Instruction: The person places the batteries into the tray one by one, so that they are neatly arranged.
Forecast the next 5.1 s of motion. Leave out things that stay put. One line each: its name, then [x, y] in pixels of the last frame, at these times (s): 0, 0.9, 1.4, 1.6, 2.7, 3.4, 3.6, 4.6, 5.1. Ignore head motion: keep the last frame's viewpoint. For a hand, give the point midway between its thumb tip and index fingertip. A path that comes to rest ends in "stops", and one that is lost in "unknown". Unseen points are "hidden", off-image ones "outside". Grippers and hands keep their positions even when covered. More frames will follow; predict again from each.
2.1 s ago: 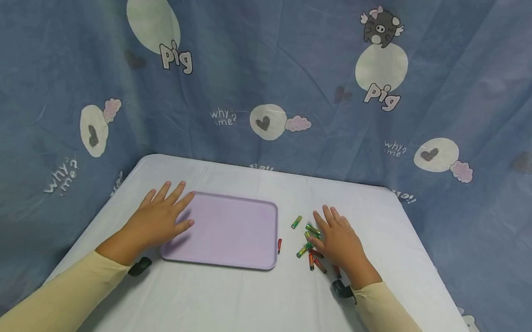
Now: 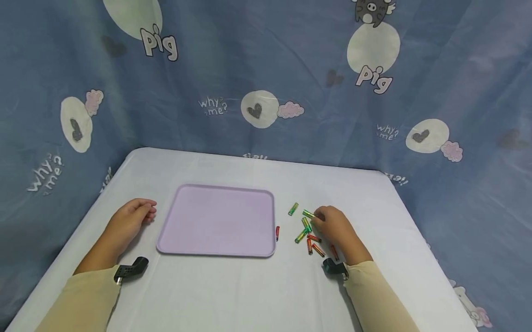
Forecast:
green and yellow battery: [309, 215] [312, 209] [296, 204] [285, 205] [222, 210] [194, 218] [187, 218] [176, 213] [174, 214]
right hand: [304, 217] [306, 213] [291, 207] [282, 206] [219, 206] [189, 212] [183, 213] [176, 209] [175, 211]

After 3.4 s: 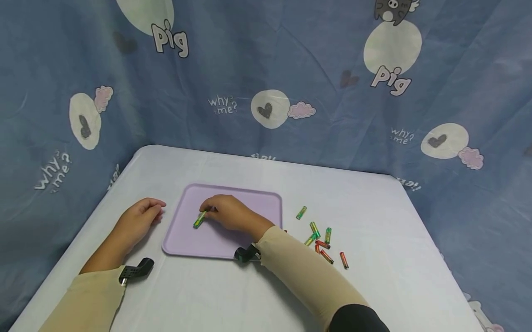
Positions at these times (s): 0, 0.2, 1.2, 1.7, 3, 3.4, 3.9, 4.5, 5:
green and yellow battery: [200, 219] [193, 219] [182, 213] stops
green and yellow battery: [301, 212] [301, 212] [301, 212] [301, 212] [301, 212] [301, 212] [303, 212] [293, 208] [269, 200]
right hand: [196, 213] [190, 214] [183, 209] [182, 211] [272, 198] [290, 209] [292, 212] [282, 206] [259, 200]

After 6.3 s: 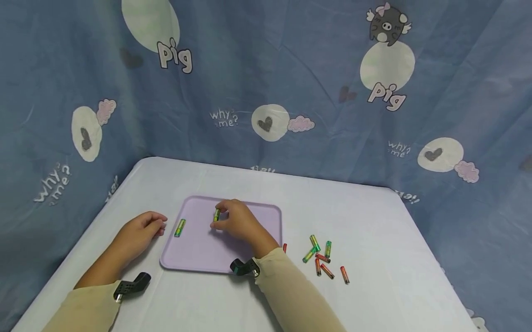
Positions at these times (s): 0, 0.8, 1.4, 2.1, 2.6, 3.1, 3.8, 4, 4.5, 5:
green and yellow battery: [216, 216] [190, 226] [183, 226] stops
right hand: [206, 217] [180, 230] [174, 230] [176, 226] [198, 224] [233, 225] [293, 229] [308, 233] [314, 244] [318, 251]

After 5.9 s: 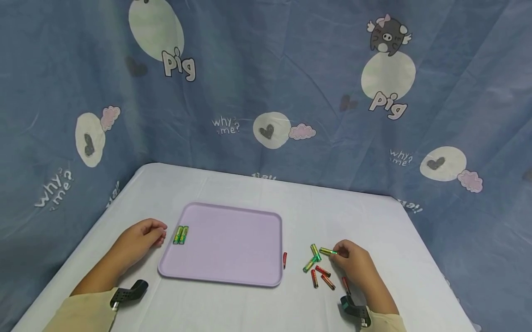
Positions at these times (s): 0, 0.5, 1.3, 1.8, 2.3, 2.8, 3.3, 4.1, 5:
green and yellow battery: [327, 252] [317, 231] [270, 209] [225, 213] [200, 226] [190, 235] [188, 237] stops
right hand: [323, 253] [311, 236] [261, 215] [219, 219] [193, 232] [185, 242] [179, 242] [180, 241] [253, 233]

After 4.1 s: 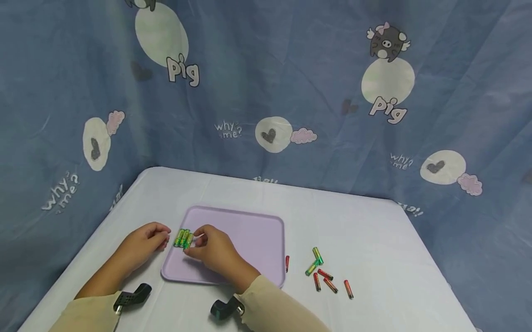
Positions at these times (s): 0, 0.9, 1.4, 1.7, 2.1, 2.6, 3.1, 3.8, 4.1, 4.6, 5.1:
green and yellow battery: [318, 255] [318, 255] [318, 255] [318, 255] [318, 253] [318, 252] [318, 250] [306, 239] [291, 234] [249, 230] [215, 235]
right hand: [184, 244] [256, 235] [300, 235] [307, 244] [308, 251] [305, 250] [308, 245] [296, 232] [280, 228] [241, 225] [208, 230]

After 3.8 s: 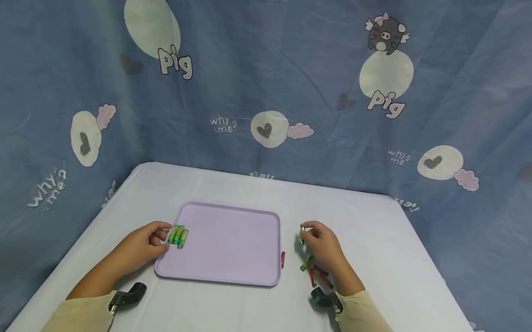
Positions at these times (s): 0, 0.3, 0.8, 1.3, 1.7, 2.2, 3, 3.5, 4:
green and yellow battery: [302, 235] [286, 231] [245, 227] [210, 232] [195, 236] [189, 238] stops
right hand: [292, 228] [276, 225] [237, 221] [203, 226] [189, 229] [185, 231] [179, 239] [192, 232] [232, 237]

